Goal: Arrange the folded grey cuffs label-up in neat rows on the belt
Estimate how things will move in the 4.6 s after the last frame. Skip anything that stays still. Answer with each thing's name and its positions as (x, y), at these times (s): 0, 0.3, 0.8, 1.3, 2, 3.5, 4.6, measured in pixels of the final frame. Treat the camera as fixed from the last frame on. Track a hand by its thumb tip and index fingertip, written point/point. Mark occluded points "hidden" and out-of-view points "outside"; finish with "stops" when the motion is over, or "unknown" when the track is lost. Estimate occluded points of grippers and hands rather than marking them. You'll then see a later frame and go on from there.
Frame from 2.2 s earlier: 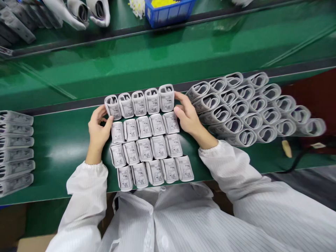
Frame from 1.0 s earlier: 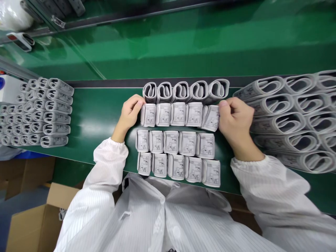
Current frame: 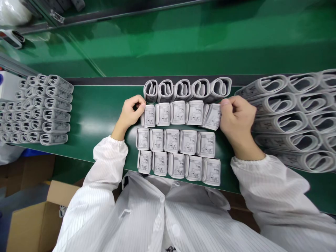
left hand: (147, 102)/(141, 109) (147, 102)/(141, 108) (146, 99)/(141, 107) (141, 95)/(138, 106) stops

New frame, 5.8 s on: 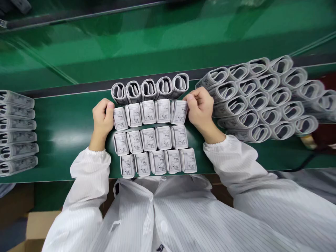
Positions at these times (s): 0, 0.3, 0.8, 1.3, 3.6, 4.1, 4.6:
left hand: (111, 102)/(111, 112) (112, 102)/(111, 112) (111, 101)/(111, 112) (111, 100)/(112, 110) (138, 122)/(123, 93) (137, 127)/(129, 103) (137, 127)/(129, 102)

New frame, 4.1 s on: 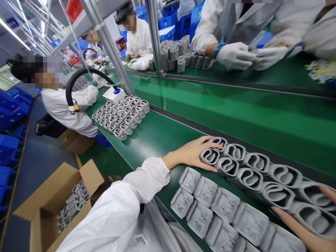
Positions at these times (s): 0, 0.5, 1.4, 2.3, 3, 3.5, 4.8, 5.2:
row of five folded grey cuffs: (250, 180) (250, 181) (251, 180) (254, 181) (254, 180) (253, 175) (258, 167) (258, 167)
row of five folded grey cuffs: (226, 204) (226, 204) (226, 204) (226, 204) (226, 204) (226, 204) (228, 197) (238, 188)
left hand: (216, 173)/(223, 149) (216, 174)/(225, 149) (216, 173)/(223, 149) (219, 171)/(222, 149) (219, 172)/(222, 149) (219, 168)/(223, 143) (207, 147)/(198, 157) (211, 154)/(203, 157)

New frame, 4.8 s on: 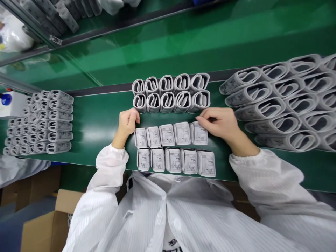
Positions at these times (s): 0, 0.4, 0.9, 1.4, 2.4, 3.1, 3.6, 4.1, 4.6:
row of five folded grey cuffs: (167, 135) (169, 124) (172, 127) (170, 124) (171, 120) stops
left hand: (134, 109)/(137, 121) (140, 113)/(140, 118) (148, 117)/(142, 118) (144, 114)/(140, 115) (142, 110)/(138, 112) (142, 108)/(137, 110) (142, 109)/(139, 110) (143, 108)/(138, 111) (104, 113)/(104, 119)
right hand: (195, 117)/(206, 125) (205, 110)/(212, 120) unknown

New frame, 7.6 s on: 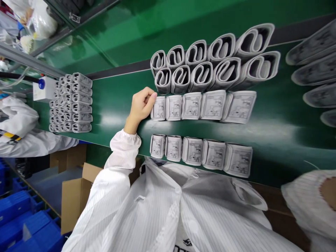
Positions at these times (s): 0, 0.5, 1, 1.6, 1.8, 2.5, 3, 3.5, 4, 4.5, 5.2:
left hand: (156, 93)/(152, 100) (156, 95)/(154, 101) (157, 96)/(155, 103) (159, 97)/(156, 104) (158, 96)/(156, 104) (155, 92)/(152, 101) (157, 94)/(154, 102) (156, 94)/(154, 102) (153, 90)/(151, 100) (151, 91)/(151, 100) (146, 88)/(146, 99)

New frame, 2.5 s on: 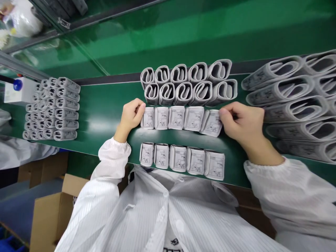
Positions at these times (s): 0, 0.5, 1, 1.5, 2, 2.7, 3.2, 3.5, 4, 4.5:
left hand: (144, 104)/(141, 111) (146, 106)/(143, 112) (146, 106)/(143, 112) (143, 102)/(141, 110) (141, 103)/(140, 110) (136, 100)/(136, 109) (133, 100)/(140, 106) (132, 99)/(140, 105) (132, 100)/(140, 105) (138, 102)/(138, 109)

